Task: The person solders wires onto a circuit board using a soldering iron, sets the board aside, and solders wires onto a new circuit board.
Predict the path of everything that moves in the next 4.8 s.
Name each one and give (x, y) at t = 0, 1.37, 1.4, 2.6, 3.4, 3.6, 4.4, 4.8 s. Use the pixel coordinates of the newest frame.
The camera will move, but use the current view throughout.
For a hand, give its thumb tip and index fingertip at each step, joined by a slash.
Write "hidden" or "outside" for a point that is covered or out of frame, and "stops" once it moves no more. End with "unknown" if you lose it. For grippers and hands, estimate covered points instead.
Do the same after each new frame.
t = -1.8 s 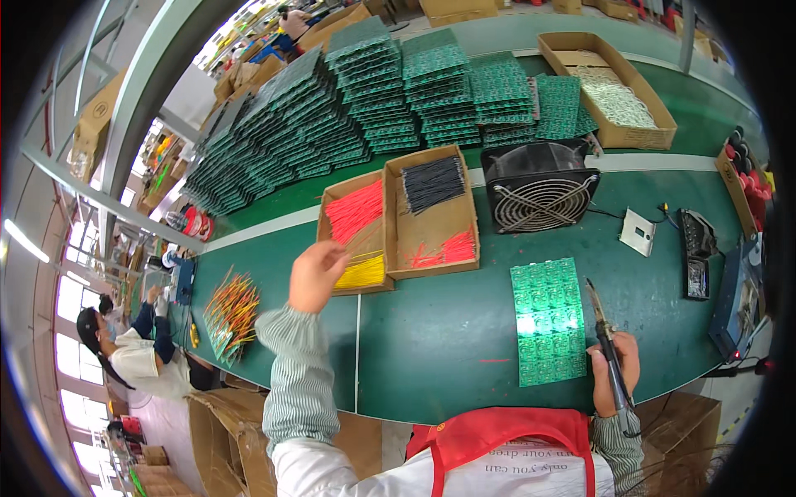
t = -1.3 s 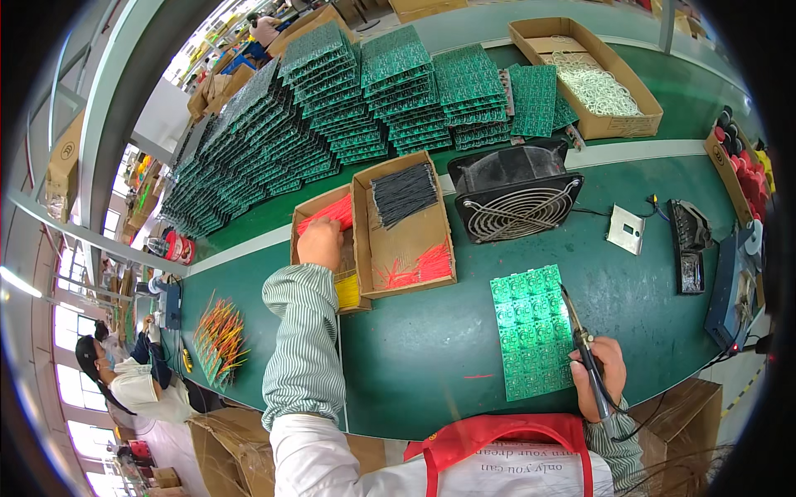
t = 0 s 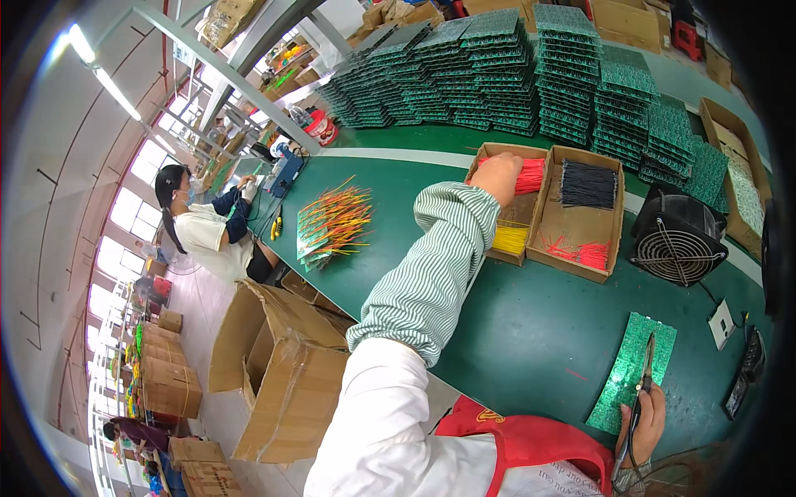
grey soldering iron: (643, 391) (678, 423) (677, 420) (680, 394) (686, 404) (683, 401) (691, 409) (692, 409)
bunch of red wires: hidden (620, 324) (619, 322) (619, 323) (636, 328) (634, 328) (646, 314) (649, 335)
left hand: (514, 176)/(515, 171) (626, 334)/(622, 327) (626, 333)/(621, 326) (626, 335)/(622, 326) (639, 338)/(637, 329) (638, 338)/(635, 330) (645, 315)/(645, 306) (651, 343)/(650, 334)
right hand: (625, 409)/(643, 395) (666, 419)/(681, 410) (667, 416)/(680, 409) (671, 383)/(677, 380) (677, 391)/(682, 390) (676, 388)/(680, 386) (684, 399)/(689, 397) (684, 396)/(688, 396)

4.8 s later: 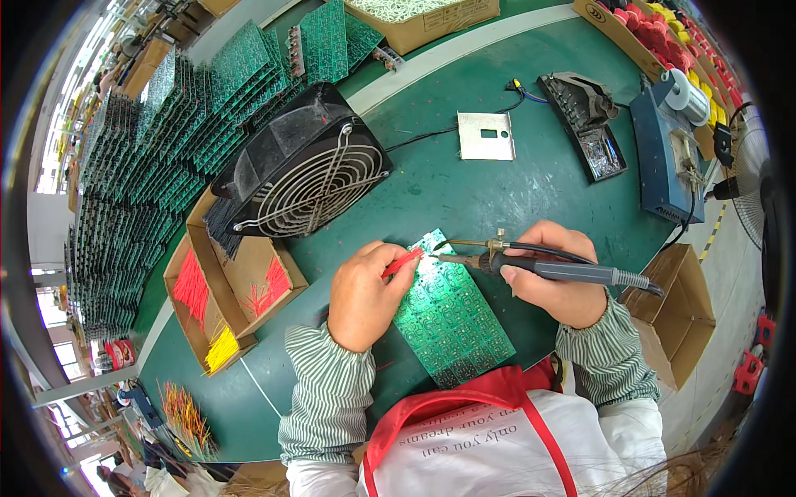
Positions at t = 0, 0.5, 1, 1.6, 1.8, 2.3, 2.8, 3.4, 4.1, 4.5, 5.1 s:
grey soldering iron: (537, 267) (537, 265) (555, 263) (550, 257) (555, 256) (554, 284) (508, 318) (515, 314) (527, 308) (531, 305) (549, 301)
bunch of red wires: (400, 262) (401, 263) (384, 261) (419, 247) (401, 254) (350, 273) (377, 313) (375, 314) (399, 301) (400, 301) (414, 289)
left hand: (412, 265)/(402, 259) (411, 264)/(401, 259) (378, 263)/(372, 255) (431, 249)/(420, 246) unknown
right hand: (506, 274)/(516, 260) (507, 273)/(516, 257) (528, 270)/(535, 254) (522, 264)/(529, 250) (526, 263)/(533, 248) (527, 292)/(533, 276) (482, 325)/(491, 310) (488, 321)/(498, 305) (501, 315)/(511, 299) (505, 311)/(513, 296) (524, 308)/(531, 290)

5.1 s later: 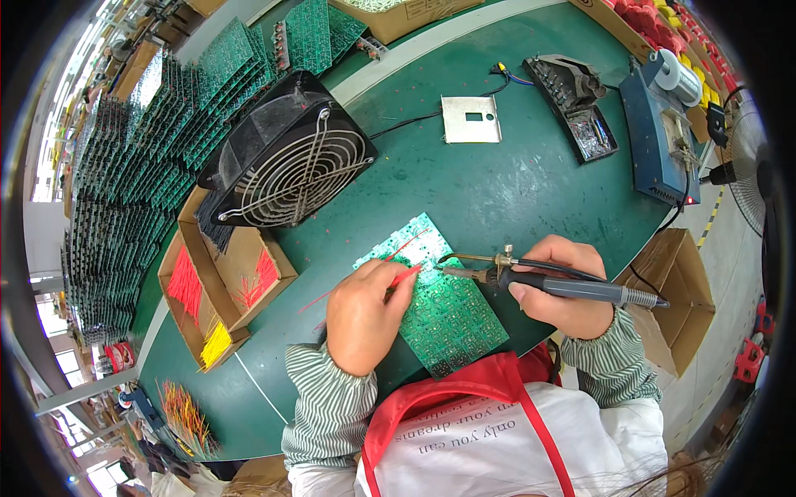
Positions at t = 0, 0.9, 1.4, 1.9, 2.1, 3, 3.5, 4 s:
grey soldering iron: (542, 283) (555, 278) (562, 271) (565, 270) (566, 280) (511, 328) (527, 325) (536, 321)
bunch of red wires: (404, 275) (311, 250) (427, 259) (428, 259) (404, 253) (385, 329) (301, 311) (404, 314)
left hand: (409, 280)/(401, 274) (340, 257)/(334, 254) (436, 265)/(427, 263) (433, 266)/(426, 260) (396, 264)/(392, 257) (398, 328)/(391, 324) (325, 317)/(318, 315) (415, 317)/(405, 311)
right hand: (516, 291)/(523, 273) (528, 286)/(536, 267) (536, 278)/(544, 261) (539, 278)/(547, 259) (540, 287)/(548, 269) (487, 336)/(496, 319) (503, 333)/(513, 317) (511, 327)/(521, 312)

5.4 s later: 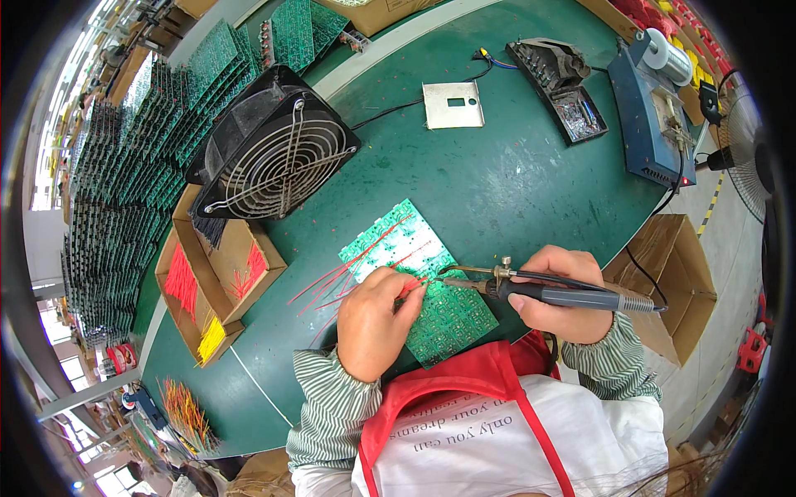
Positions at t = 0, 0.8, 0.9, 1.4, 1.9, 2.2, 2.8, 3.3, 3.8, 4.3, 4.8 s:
grey soldering iron: (541, 293) (565, 284) (568, 284) (565, 283) (568, 282) (569, 290) (521, 343) (515, 339) (525, 334) (535, 330) (548, 331)
bunch of red wires: (410, 287) (422, 282) (429, 279) (431, 275) (433, 275) (422, 278) (390, 341) (360, 337) (328, 332) (410, 331) (370, 320)
left hand: (421, 291)/(412, 287) (424, 282)/(415, 280) (435, 279)/(426, 278) (438, 274)/(427, 275) (436, 276)/(428, 275) (419, 282)/(413, 279) (402, 337)/(393, 336) unknown
right hand: (516, 300)/(525, 283) (540, 293)/(548, 274) (542, 292)/(550, 273) (538, 291)/(547, 273) (541, 290)/(549, 271) (544, 298)/(553, 280) (497, 352)/(507, 335) (491, 349)/(500, 332) unknown

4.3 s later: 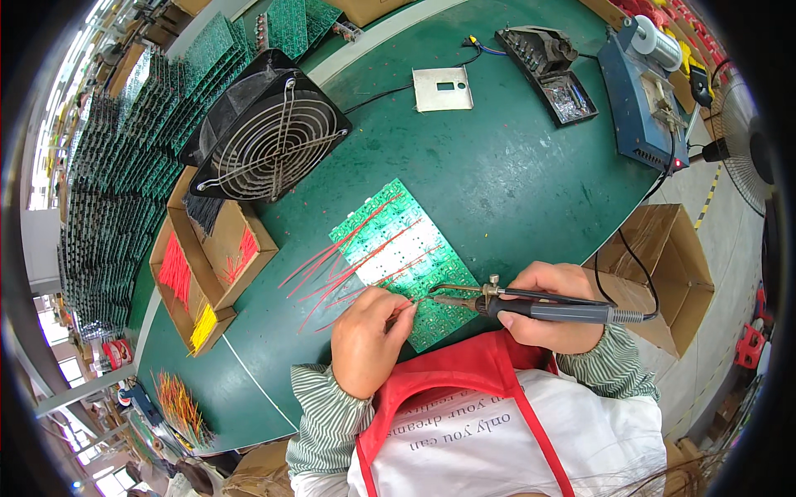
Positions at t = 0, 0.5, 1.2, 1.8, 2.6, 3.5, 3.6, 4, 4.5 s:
grey soldering iron: (529, 308) (542, 310) (550, 299) (548, 289) (476, 283) (477, 289) (482, 290) (509, 300) (549, 289)
bunch of red wires: (400, 312) (360, 301) (425, 295) (338, 272) stops
bunch of red wires: hidden hidden hidden hidden hidden (169, 273) (168, 274) (166, 327) (360, 292)
left hand: (410, 309)/(403, 306) (359, 306)/(355, 299) (429, 297)/(421, 295) (393, 311)/(388, 306) (192, 263)/(187, 262) (169, 270)/(165, 267) (166, 273)/(163, 270) (186, 299)/(188, 302) (354, 300)/(348, 295)
right hand: (505, 318)/(516, 300) (515, 317)/(524, 300) (527, 307)/(536, 291) (522, 302)/(530, 282) (463, 312)/(471, 276) (458, 311)/(470, 270) (463, 308)/(475, 268) (477, 311)/(490, 273) (522, 298)/(532, 272)

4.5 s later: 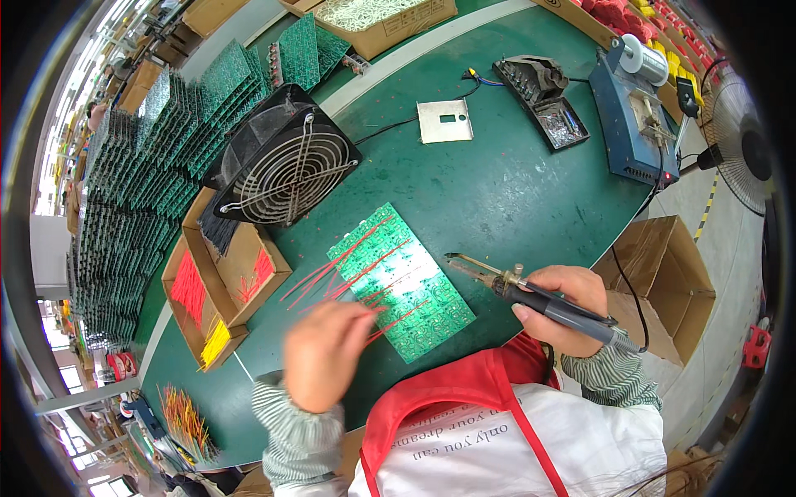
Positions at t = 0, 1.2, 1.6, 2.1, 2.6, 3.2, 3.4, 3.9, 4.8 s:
grey soldering iron: (544, 303) (556, 298) (547, 324) (511, 353) (508, 349) (528, 345) (531, 341) (530, 339) (545, 330)
bunch of red wires: (368, 311) (420, 296) (330, 321) (388, 354) (388, 353) (401, 346) (406, 345) (407, 346) (425, 330)
left hand: (363, 319)/(357, 313) (429, 297)/(420, 294) (341, 324)/(335, 321) (400, 355)/(392, 352) (400, 357)/(391, 353) (402, 348)/(396, 344) (414, 346)/(406, 343) (416, 345)/(407, 343) (430, 334)/(423, 330)
right hand: (519, 313)/(527, 288) (531, 307)/(539, 291) (525, 334)/(534, 318) (487, 362)/(494, 346) (485, 359)/(493, 343) (505, 353)/(514, 337) (506, 350)/(515, 334) (507, 348)/(516, 333) (523, 340)/(532, 325)

